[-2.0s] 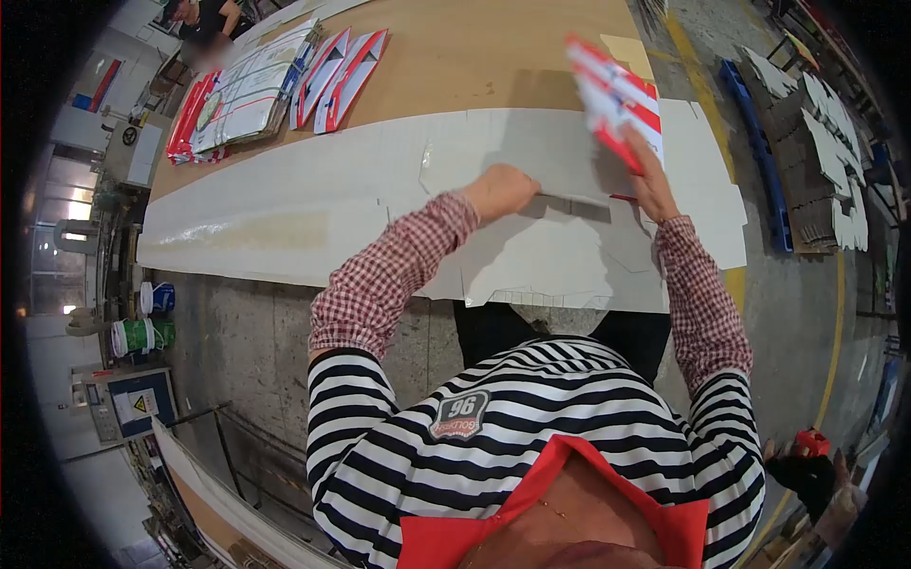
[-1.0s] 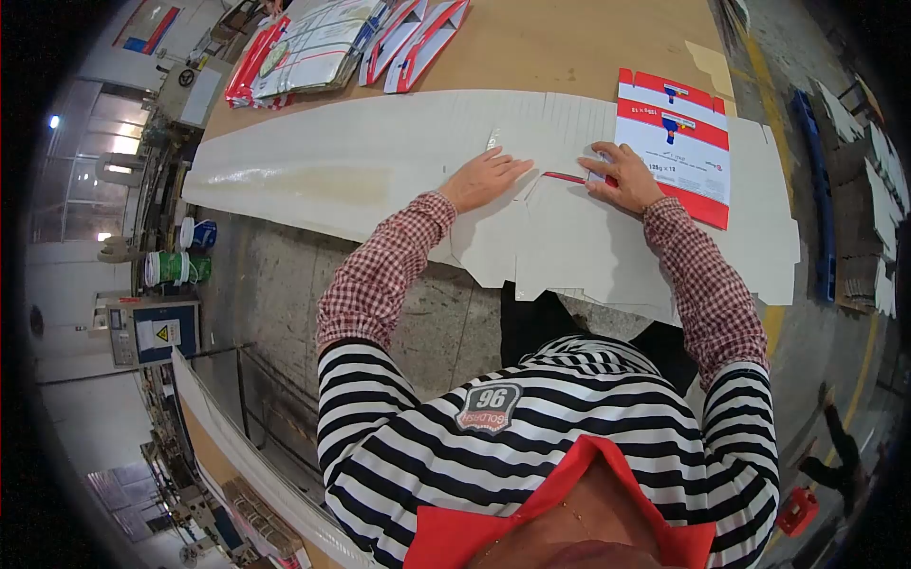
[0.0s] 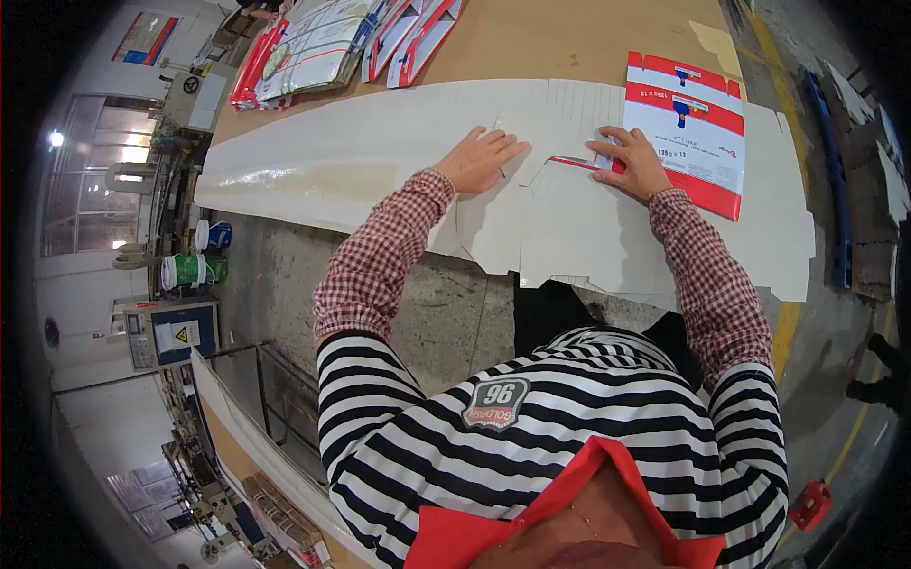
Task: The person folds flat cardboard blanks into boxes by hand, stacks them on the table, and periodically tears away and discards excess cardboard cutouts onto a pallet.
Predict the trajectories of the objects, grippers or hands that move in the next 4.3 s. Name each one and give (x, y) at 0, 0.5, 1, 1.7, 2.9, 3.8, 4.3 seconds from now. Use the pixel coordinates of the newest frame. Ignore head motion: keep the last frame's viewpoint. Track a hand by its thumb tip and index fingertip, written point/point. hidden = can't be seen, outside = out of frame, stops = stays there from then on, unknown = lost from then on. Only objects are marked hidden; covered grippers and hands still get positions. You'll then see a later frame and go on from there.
red and white cardboard box blank: (655, 145) (663, 155) (665, 137) (663, 133) (671, 117) (670, 121) (668, 67)
left hand: (495, 176)/(522, 141) (495, 174)/(527, 151) (509, 123)/(467, 112) (533, 128)/(522, 112) (614, 149)/(621, 120) (605, 128)/(609, 101) (604, 112)/(607, 89)
right hand: (595, 175)/(593, 145) (597, 180)/(594, 147) (595, 174)/(593, 141) (597, 178)/(592, 145) (623, 182)/(637, 139) (733, 185)/(741, 176) (767, 111)/(747, 102)

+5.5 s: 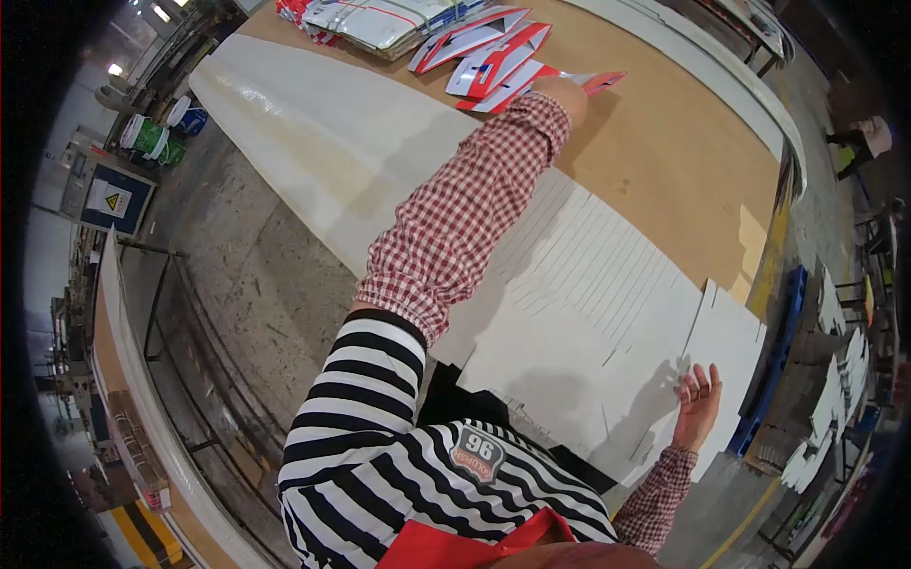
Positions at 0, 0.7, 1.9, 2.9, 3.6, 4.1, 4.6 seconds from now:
red and white cardboard box blank: (538, 81) (522, 73) (514, 94) stops
red and white cardboard box blank: (584, 349) (584, 349) (659, 419) (660, 412) (661, 420) (656, 380) (663, 380)
left hand: (569, 107)/(564, 103) (493, 91)/(486, 58) (582, 450)/(628, 421) (591, 409)/(610, 395) (610, 488)/(655, 455) (561, 399)/(591, 370) (561, 391)/(593, 382)
right hand: (719, 384)/(712, 364) (691, 435)/(718, 416) (657, 486)/(663, 471) (633, 459)/(655, 422) (697, 496)/(706, 485) (643, 402)/(658, 364) (645, 405)/(666, 369)

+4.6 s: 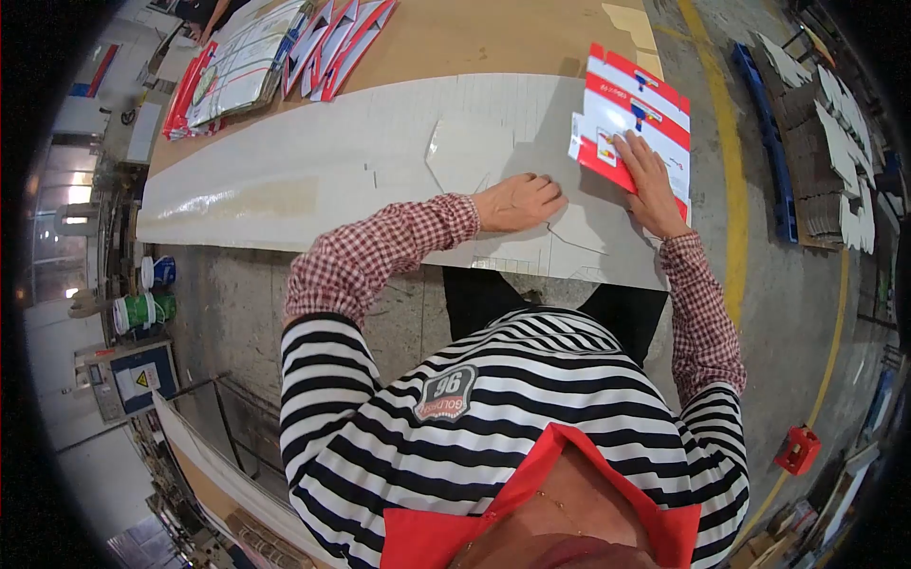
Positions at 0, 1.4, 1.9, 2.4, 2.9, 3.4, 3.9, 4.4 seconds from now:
red and white cardboard box blank: (609, 145) (593, 150) (592, 153) (591, 155) (591, 155) (611, 151) stops
left hand: (539, 220)/(561, 195) (499, 215)/(503, 177) (448, 177)/(400, 162) (433, 207)/(421, 190) (453, 179)/(441, 176) (551, 199)/(537, 133) (551, 199)/(544, 146) (546, 178)/(551, 146)
right hand: (628, 190)/(613, 141) (544, 205)/(536, 170) (545, 211)/(536, 178) (544, 210)/(537, 177) (542, 211)/(533, 177) (584, 204)/(576, 155) (569, 216)/(572, 164) (569, 216)/(570, 166)

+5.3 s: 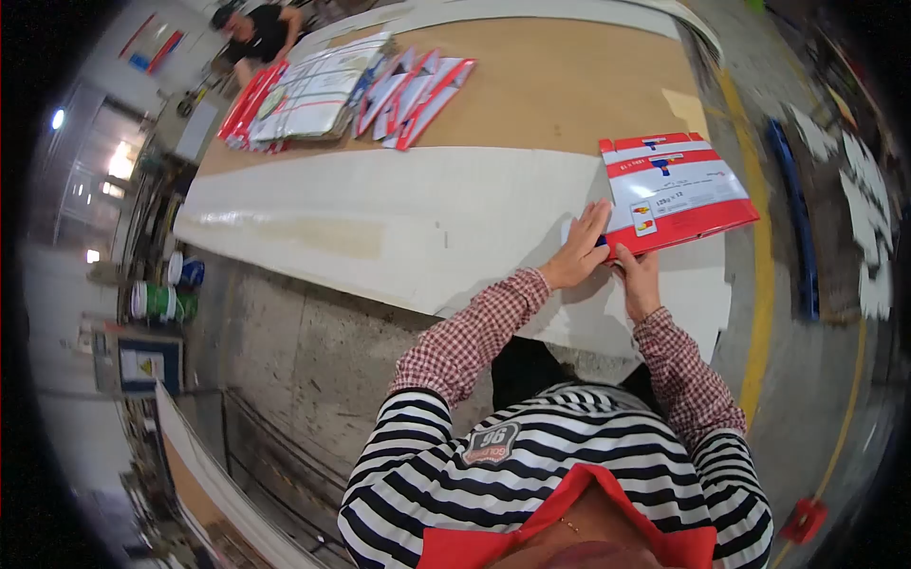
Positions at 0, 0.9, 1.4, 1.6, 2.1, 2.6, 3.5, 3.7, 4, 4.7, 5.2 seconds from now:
red and white cardboard box blank: (666, 196) (443, 98) (426, 92) stops
red and white cardboard box blank: (598, 310) (598, 310) (598, 310) (515, 272) (592, 289) (662, 288) (715, 297) (708, 292) (698, 282) (644, 276) (668, 262)
left hand: (602, 245)/(600, 204) (573, 266)/(551, 226) (570, 263)/(547, 221) (572, 258)/(551, 223) (581, 310)/(594, 289) (643, 350)/(668, 322) (638, 331)/(646, 295) (673, 353)/(688, 319) (685, 393)/(705, 329) (587, 350)/(584, 288) (584, 353)/(587, 303)
right hand: (623, 241)/(634, 224) (434, 103)/(444, 102) (551, 189)/(536, 148) (677, 334)/(662, 272) (729, 349)/(717, 326) (745, 354)/(743, 334) (715, 363)/(720, 321) (711, 362)/(724, 316) (797, 353)/(807, 344) (672, 318)/(654, 276) (692, 306)/(700, 261)

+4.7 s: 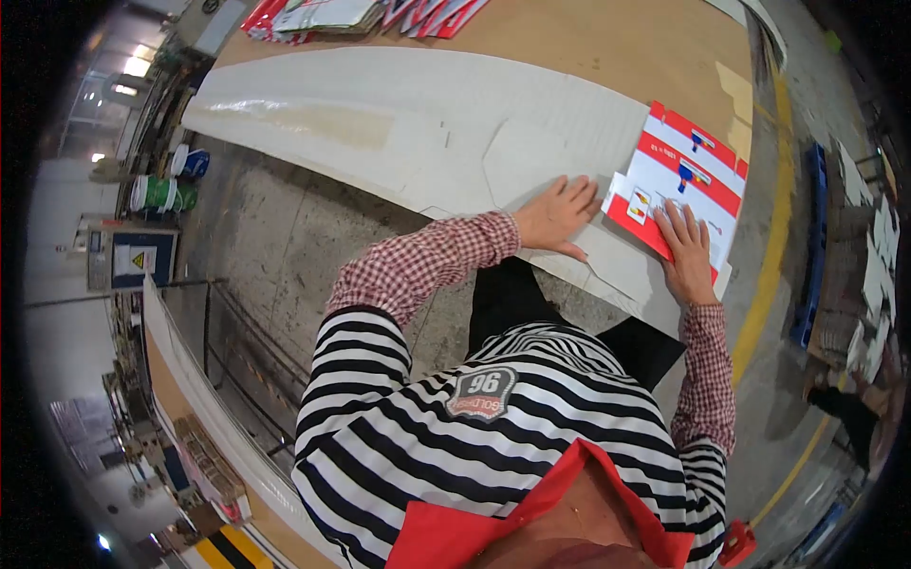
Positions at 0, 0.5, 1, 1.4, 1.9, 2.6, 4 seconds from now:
red and white cardboard box blank: (648, 192) (677, 188) (658, 226) (650, 213) (604, 156) (777, 176) (835, 298)
left hand: (583, 258)/(592, 201) (579, 261)/(591, 215) (581, 257)/(594, 218) (581, 255)/(595, 219) (599, 219)/(585, 205) (542, 98)/(573, 71) (869, 228)/(886, 199)
right hand: (664, 253)/(656, 209) (685, 246)/(700, 207) (790, 319)/(776, 304) (786, 329)/(770, 315) (726, 197)/(712, 184) (834, 343)/(836, 313) (779, 414)/(784, 395)

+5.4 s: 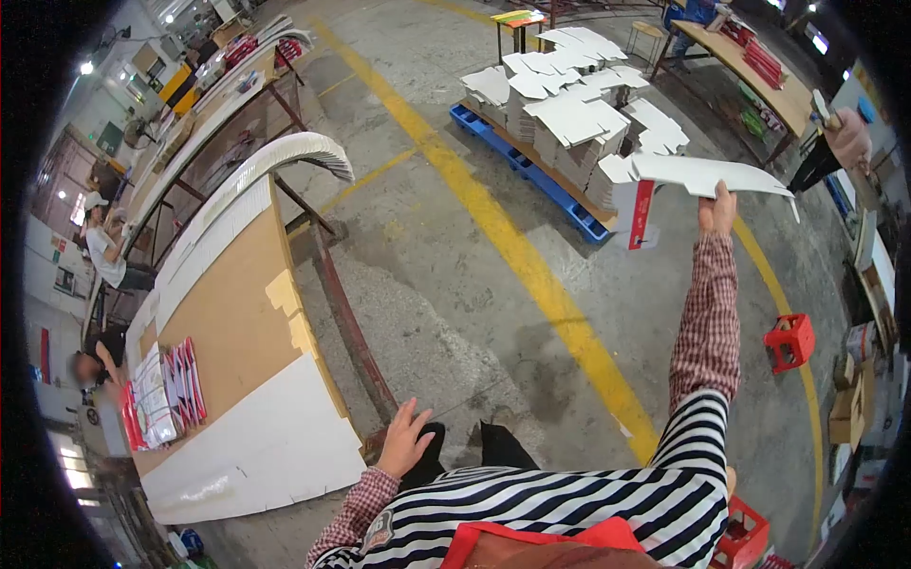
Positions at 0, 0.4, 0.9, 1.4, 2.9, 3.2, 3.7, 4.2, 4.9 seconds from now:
red and white cardboard box blank: (690, 178) (714, 61) (608, 89) (597, 102) hidden hidden hidden hidden hidden
left hand: (431, 437)/(427, 412) (407, 419)/(400, 398) (472, 296)/(464, 282) (478, 296)/(466, 288) (403, 530)/(392, 525) (408, 529)/(409, 525) (321, 525)/(322, 520) (273, 486)/(271, 473) (282, 491)/(275, 476)
right hand: (720, 179)/(724, 172) (719, 75)/(720, 68) (604, 116)/(604, 114) (580, 123)/(577, 125) (337, 469)/(325, 456) (344, 475)/(324, 458) (355, 484)/(321, 457) (360, 485)/(318, 458) (326, 471)/(326, 462)

